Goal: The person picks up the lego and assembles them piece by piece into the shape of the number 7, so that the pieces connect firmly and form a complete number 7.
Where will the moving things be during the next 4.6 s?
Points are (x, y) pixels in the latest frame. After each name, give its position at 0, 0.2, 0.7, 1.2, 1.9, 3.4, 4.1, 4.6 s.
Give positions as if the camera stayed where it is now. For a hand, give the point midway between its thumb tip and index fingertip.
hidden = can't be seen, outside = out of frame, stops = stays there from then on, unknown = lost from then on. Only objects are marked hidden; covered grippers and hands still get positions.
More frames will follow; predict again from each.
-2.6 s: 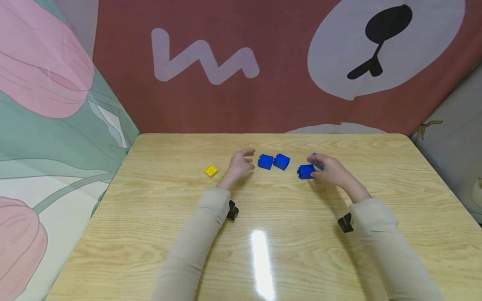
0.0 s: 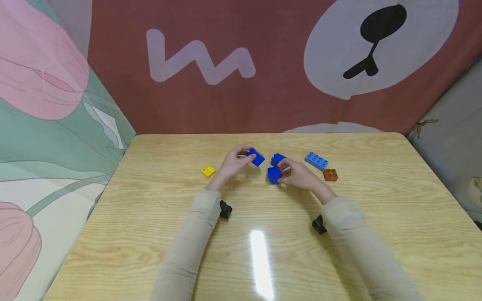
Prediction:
dark blue square brick: (274, 175) (271, 175) (262, 174) stops
left hand: (256, 152) (254, 150) (252, 150) (256, 154) (263, 160) stops
right hand: (281, 175) (277, 175) (269, 175) (265, 170) (266, 160) stops

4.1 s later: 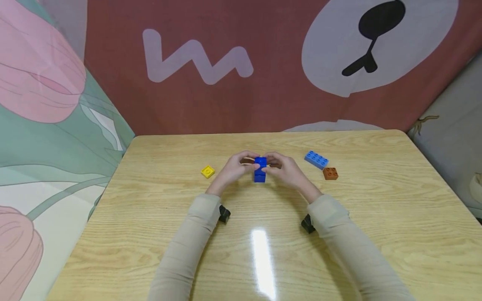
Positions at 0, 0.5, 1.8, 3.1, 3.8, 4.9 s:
right hand: (264, 163) (264, 163) (264, 164) (274, 155) (286, 156) (284, 154)

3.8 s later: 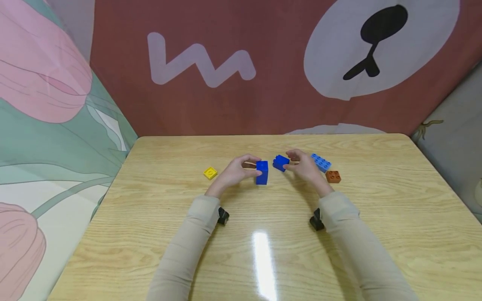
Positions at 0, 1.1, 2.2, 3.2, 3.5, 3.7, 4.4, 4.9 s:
dark blue square brick: (281, 163) (279, 156) (266, 157) stops
left hand: (264, 166) (265, 167) (263, 152) (265, 155) (265, 156) (265, 156) (266, 157) (253, 152)
right hand: (287, 159) (285, 156) (271, 157) stops

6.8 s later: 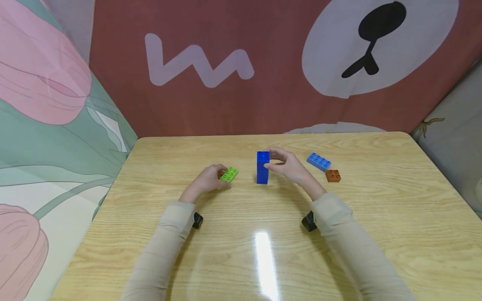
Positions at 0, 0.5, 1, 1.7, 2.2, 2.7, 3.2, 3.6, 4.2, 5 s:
lime green flat plate: (229, 175) (229, 175) (229, 157) (248, 152) (256, 153) (257, 153) (257, 154) (260, 155) stops
left hand: (231, 177) (229, 178) (230, 160) (249, 154) (257, 154) (258, 153) (258, 155) (259, 158) stops

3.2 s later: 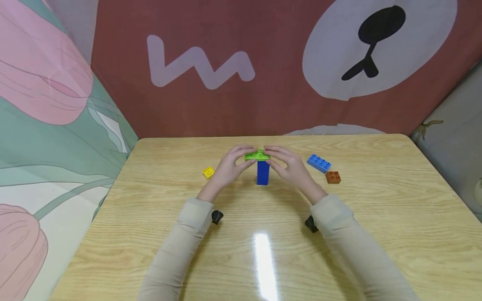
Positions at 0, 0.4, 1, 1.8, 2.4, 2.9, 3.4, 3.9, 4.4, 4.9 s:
small yellow square plate: (209, 173) (209, 173) (209, 173) (209, 173) (209, 173) (209, 173) (209, 173) (209, 172) (214, 165) (222, 155)
left hand: (259, 156) (260, 160) (261, 161) (262, 161) (239, 152) (213, 162) (211, 170) (211, 172) (215, 165) (223, 154)

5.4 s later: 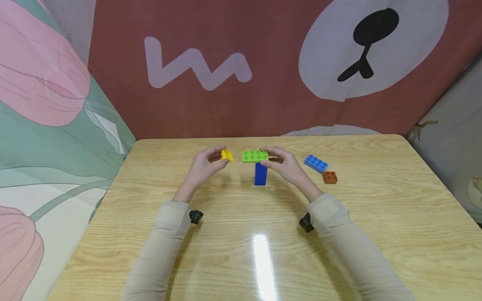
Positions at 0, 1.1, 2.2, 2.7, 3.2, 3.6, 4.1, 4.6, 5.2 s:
small yellow square plate: (227, 156) (233, 158) stops
light blue long brick: (316, 164) (316, 164) (316, 164) (316, 164) (315, 163) (315, 163) (301, 147) (271, 139) (251, 148)
left hand: (229, 154) (239, 158) stops
right hand: (262, 154) (263, 154) (308, 148) (320, 154) (319, 161) (321, 163) (307, 147) (278, 139) (258, 147)

